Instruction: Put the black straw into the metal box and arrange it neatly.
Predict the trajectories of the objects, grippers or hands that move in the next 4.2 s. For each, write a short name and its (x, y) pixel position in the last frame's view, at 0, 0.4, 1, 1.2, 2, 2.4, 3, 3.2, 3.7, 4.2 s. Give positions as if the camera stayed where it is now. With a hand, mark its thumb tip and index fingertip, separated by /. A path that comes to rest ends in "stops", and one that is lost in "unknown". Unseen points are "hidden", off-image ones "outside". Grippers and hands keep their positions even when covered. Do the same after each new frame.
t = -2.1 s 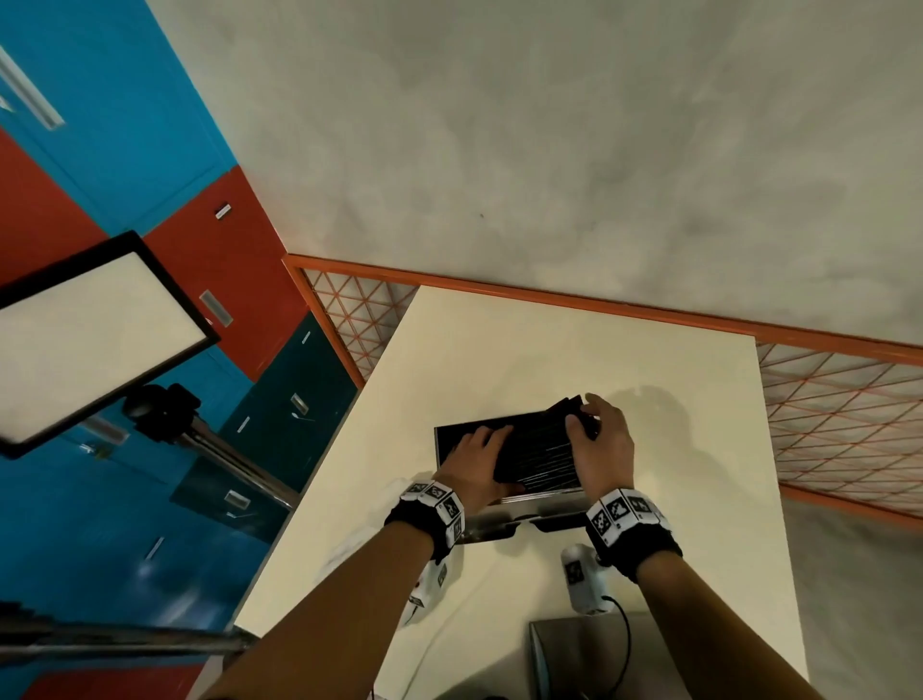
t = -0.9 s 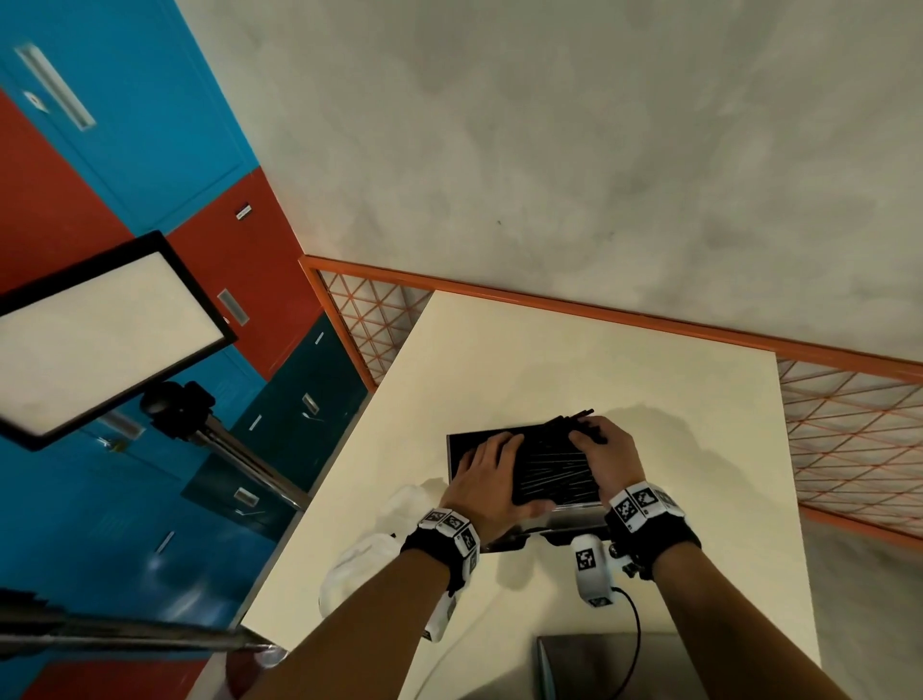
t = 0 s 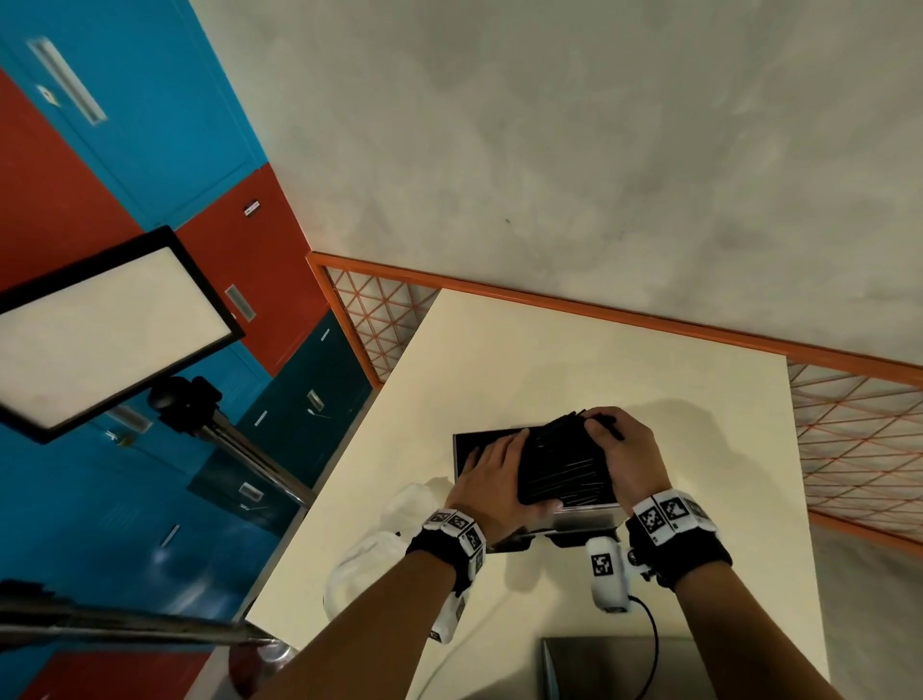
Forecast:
bundle of black straws: (555, 462) (560, 461) (550, 469) (550, 471) (553, 476) (553, 476) (557, 466) (558, 461) (553, 465) (547, 479)
left hand: (559, 499)/(525, 428) (557, 501)/(530, 429) (553, 498)/(536, 447) (551, 495)/(535, 449) (565, 512)/(537, 451) (565, 511)/(539, 447) (563, 499)/(541, 440) (565, 498)/(545, 447) (570, 495)/(544, 439) (566, 525)/(538, 450)
right hand: (588, 425)/(581, 419) (597, 425)/(588, 422) (591, 433)/(583, 439) (592, 435)/(583, 439) (575, 445)/(566, 437) (575, 441)/(575, 443) (590, 428)/(585, 432) (595, 415)/(587, 431) (587, 426)/(576, 434) (578, 445)/(572, 463)

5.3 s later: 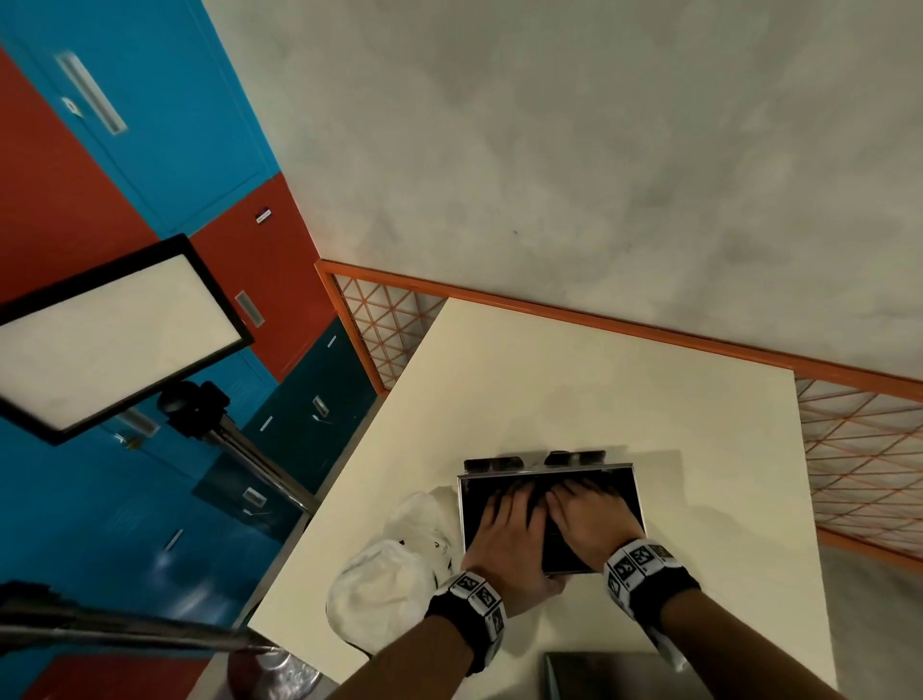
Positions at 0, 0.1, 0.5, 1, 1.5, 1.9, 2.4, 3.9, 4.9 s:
left hand: (567, 574)/(545, 500) (568, 575)/(543, 498) (565, 560)/(533, 500) (565, 561)/(533, 493) (569, 564)/(535, 484) (556, 580)/(531, 493) (552, 567)/(532, 503) (554, 566)/(534, 507) (554, 562)/(535, 517)
right hand: (552, 502)/(562, 519) (554, 505)/(563, 522) (542, 487)/(531, 463) (541, 485)/(533, 473) (538, 495)/(536, 489) (533, 518)/(537, 488) (566, 570)/(545, 502) (564, 573)/(560, 518) (559, 564)/(544, 500)

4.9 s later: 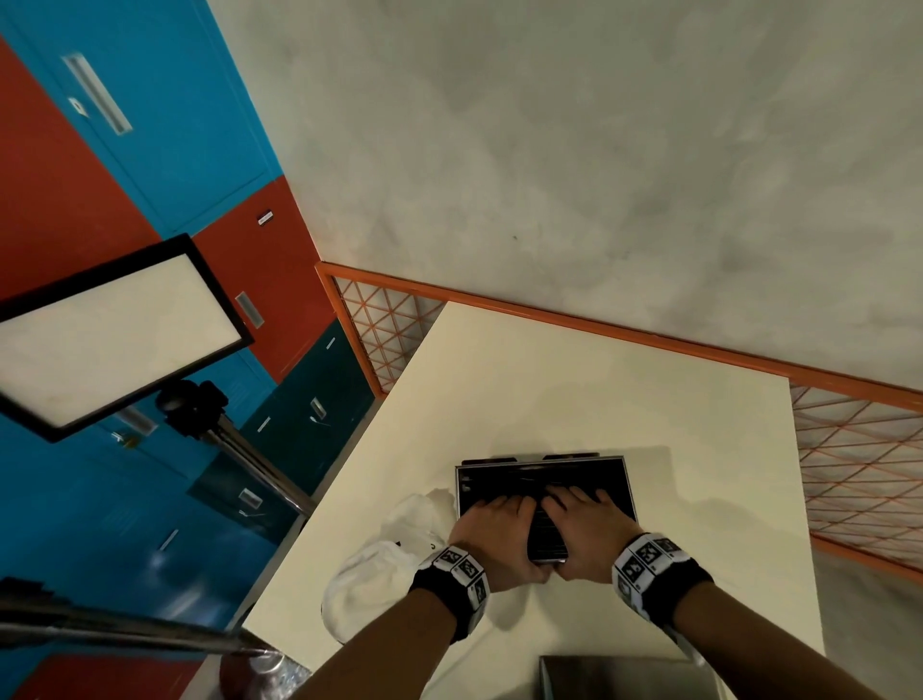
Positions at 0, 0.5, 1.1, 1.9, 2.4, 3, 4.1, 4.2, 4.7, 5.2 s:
right hand: (554, 567)/(541, 503) (558, 563)/(545, 503) (557, 563)/(545, 501) (560, 581)/(558, 534) (562, 592)/(559, 543) (561, 573)/(550, 521) (556, 560)/(547, 508) (561, 564)/(552, 515) (564, 575)/(560, 531) (561, 572)/(561, 537)

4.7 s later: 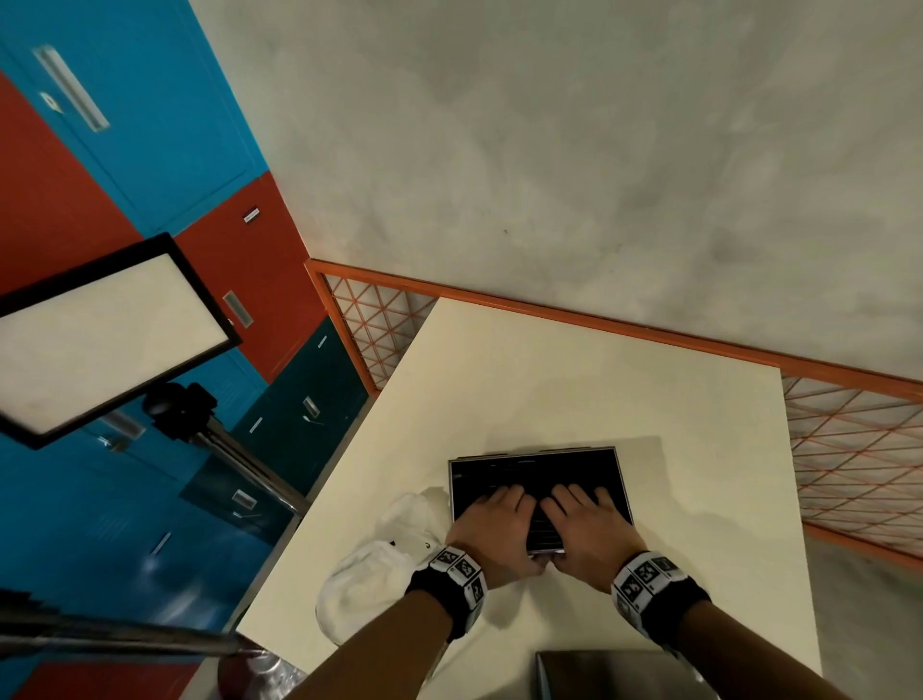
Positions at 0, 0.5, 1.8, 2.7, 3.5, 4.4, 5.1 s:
left hand: (545, 557)/(530, 512) (547, 559)/(531, 514) (543, 553)/(528, 505) (547, 557)/(529, 516) (526, 547)/(522, 526) (521, 548)/(519, 523) (523, 562)/(524, 524)
right hand: (559, 571)/(554, 528) (555, 569)/(556, 533) (555, 556)/(554, 524) (554, 559)/(543, 519) (540, 550)/(532, 499) (545, 552)/(534, 509) (553, 560)/(537, 522)

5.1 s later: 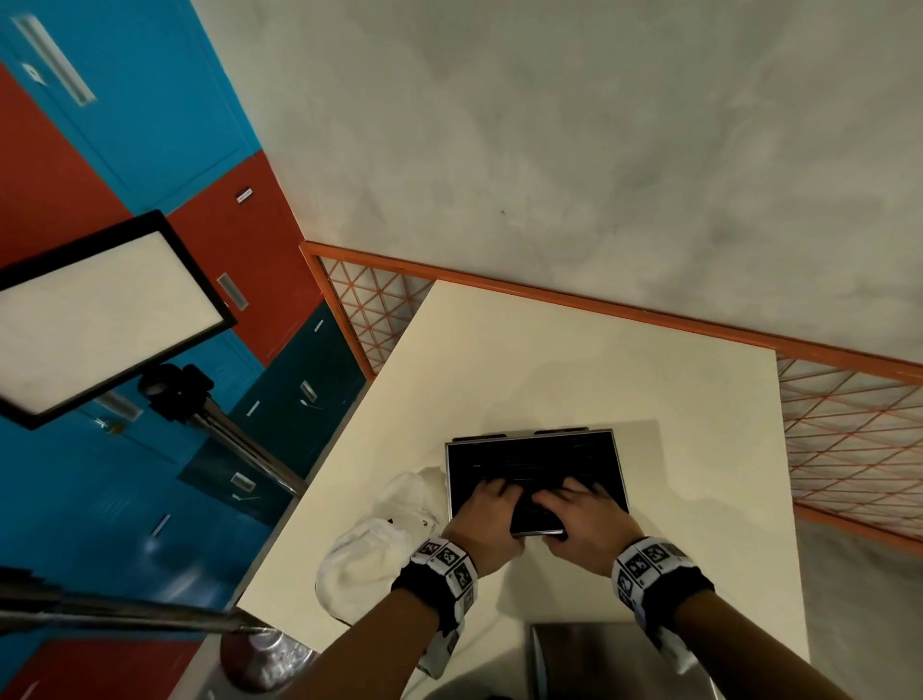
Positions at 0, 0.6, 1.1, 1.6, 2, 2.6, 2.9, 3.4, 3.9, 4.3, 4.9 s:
bundle of black straws: (534, 481) (535, 483) (533, 481) (534, 473) (534, 476) (536, 487) (535, 482) (530, 463) stops
left hand: (519, 538)/(520, 501) (517, 538)/(520, 510) (519, 533)/(518, 507) (522, 529)/(519, 503) (524, 535)/(523, 518) (530, 548)/(535, 525) (529, 544)/(533, 520) (524, 528)/(524, 515) (527, 520)/(528, 493) (553, 522)/(537, 489) (548, 507)/(533, 483)
right hand: (548, 536)/(533, 500) (554, 538)/(539, 512) (548, 534)/(534, 502) (544, 529)/(542, 504) (548, 542)/(541, 516) (548, 549)/(541, 525) (549, 543)/(541, 521) (548, 527)/(542, 512) (551, 529)/(542, 497) (561, 521)/(553, 487) (558, 488)/(552, 458)

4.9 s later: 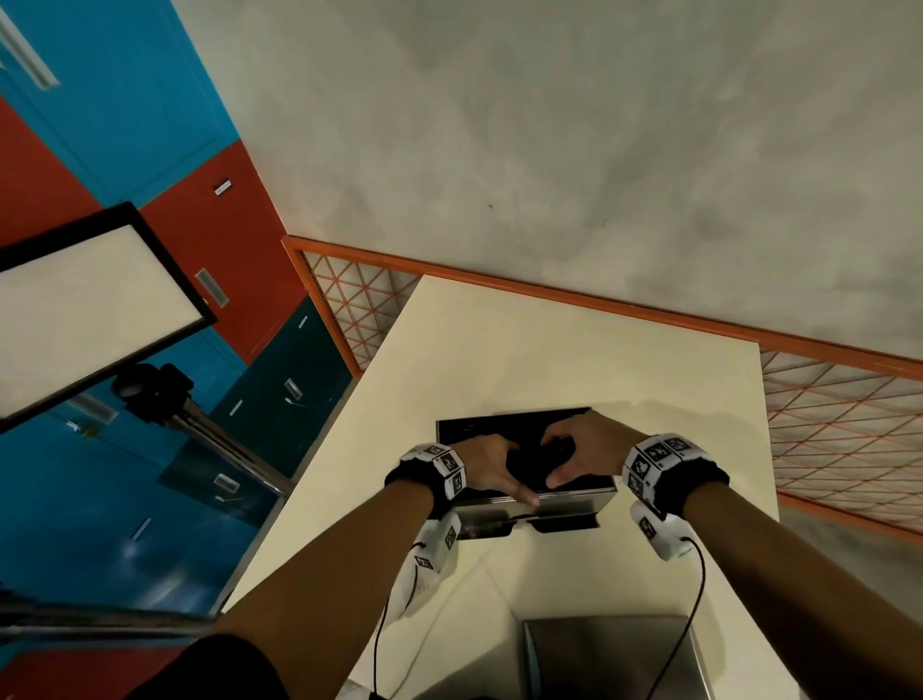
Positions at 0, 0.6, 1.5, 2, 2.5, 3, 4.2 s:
bundle of black straws: (525, 455) (529, 454) (526, 457) (525, 452) (524, 462) (526, 476) (528, 484)
left hand: (540, 503)/(524, 479) (529, 497)/(525, 477) (508, 476)/(515, 431) (506, 472)/(513, 444) (511, 526)/(502, 510) (505, 534)/(506, 508) (503, 548)/(501, 524)
right hand: (549, 484)/(542, 454) (560, 416)/(556, 426) (548, 437)/(546, 435) (521, 513)/(521, 494) (529, 519)/(522, 507) (536, 550)/(523, 524) (531, 557)/(537, 550)

